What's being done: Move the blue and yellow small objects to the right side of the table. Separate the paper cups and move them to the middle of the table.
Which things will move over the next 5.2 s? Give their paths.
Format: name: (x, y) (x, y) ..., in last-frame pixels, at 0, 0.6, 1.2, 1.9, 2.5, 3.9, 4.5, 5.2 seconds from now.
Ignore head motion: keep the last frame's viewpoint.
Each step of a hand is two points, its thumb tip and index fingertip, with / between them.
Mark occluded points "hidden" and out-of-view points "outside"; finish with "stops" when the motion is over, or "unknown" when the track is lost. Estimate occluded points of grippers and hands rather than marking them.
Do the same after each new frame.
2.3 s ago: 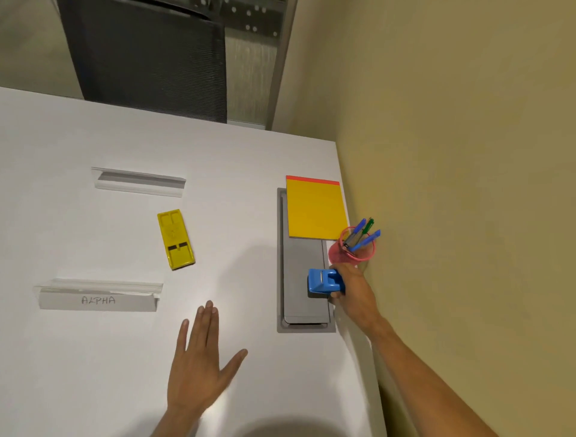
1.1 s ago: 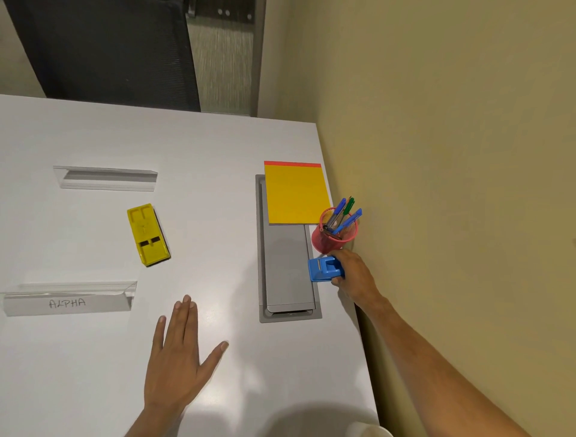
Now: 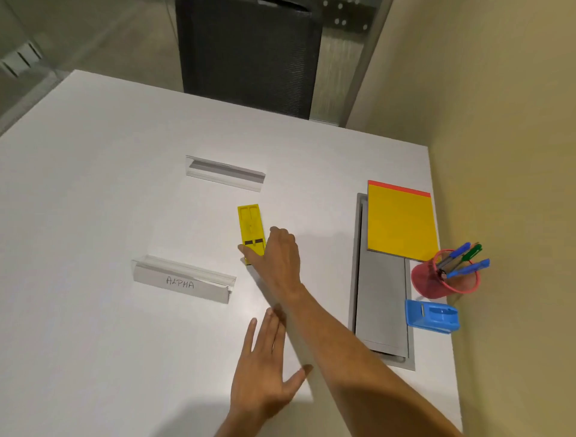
yellow whiteboard eraser: (252, 232) (249, 221) (358, 309) (422, 361) (417, 362) (435, 363) stops
left hand: (310, 362)/(285, 315) (307, 363)/(288, 326) (303, 365)/(279, 315) (305, 366)/(280, 317) (303, 367)/(279, 317) outside/(317, 396) outside/(306, 410) outside
right hand: (241, 247)/(269, 241) (242, 229)/(261, 229) (366, 321)/(368, 306) (435, 380)/(434, 355) (428, 382)/(427, 343) outside outside outside

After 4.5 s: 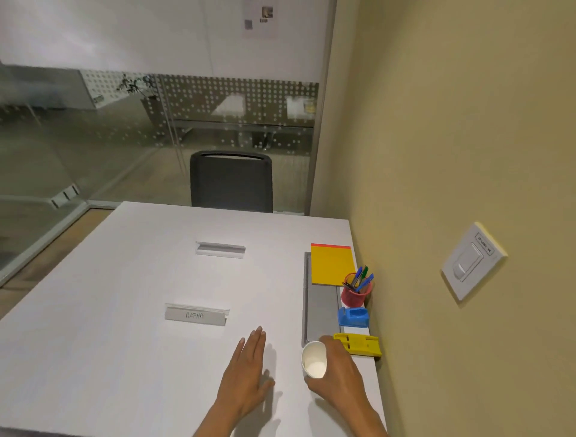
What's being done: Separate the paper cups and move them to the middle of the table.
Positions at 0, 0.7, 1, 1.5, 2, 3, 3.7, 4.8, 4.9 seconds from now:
white paper cup: (314, 360) (117, 318) (57, 319) (30, 322) (37, 323) (37, 294) (144, 296) (163, 298) (170, 292)
white paper cup: hidden hidden hidden hidden (10, 330) (40, 310) (100, 291) (115, 296) (114, 297)
left hand: (271, 371)/(260, 327) (87, 357)/(79, 309) (43, 364)/(40, 315) (23, 362)/(29, 317) (21, 344)/(32, 313) (42, 324)/(51, 299) (99, 309)/(101, 286) (112, 314)/(111, 288) (110, 314)/(107, 289)
right hand: (300, 376)/(314, 340) (86, 331)/(114, 307) (17, 334)/(54, 306) outside/(34, 310) outside/(32, 308) outside/(42, 281) (115, 292)/(142, 281) (138, 295)/(163, 281) (144, 291)/(170, 277)

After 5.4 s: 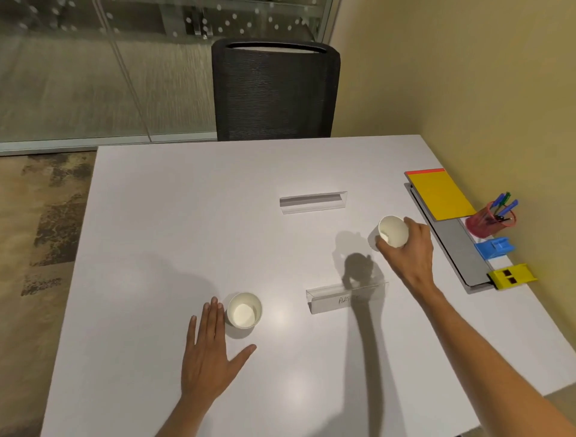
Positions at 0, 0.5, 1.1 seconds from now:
white paper cup: (392, 232) (382, 198) (380, 191)
left hand: (253, 347)/(220, 307) (252, 350)/(220, 307) (247, 333)/(218, 313)
right hand: (377, 237)/(403, 219) (372, 202)/(390, 197) (371, 194)/(388, 190)

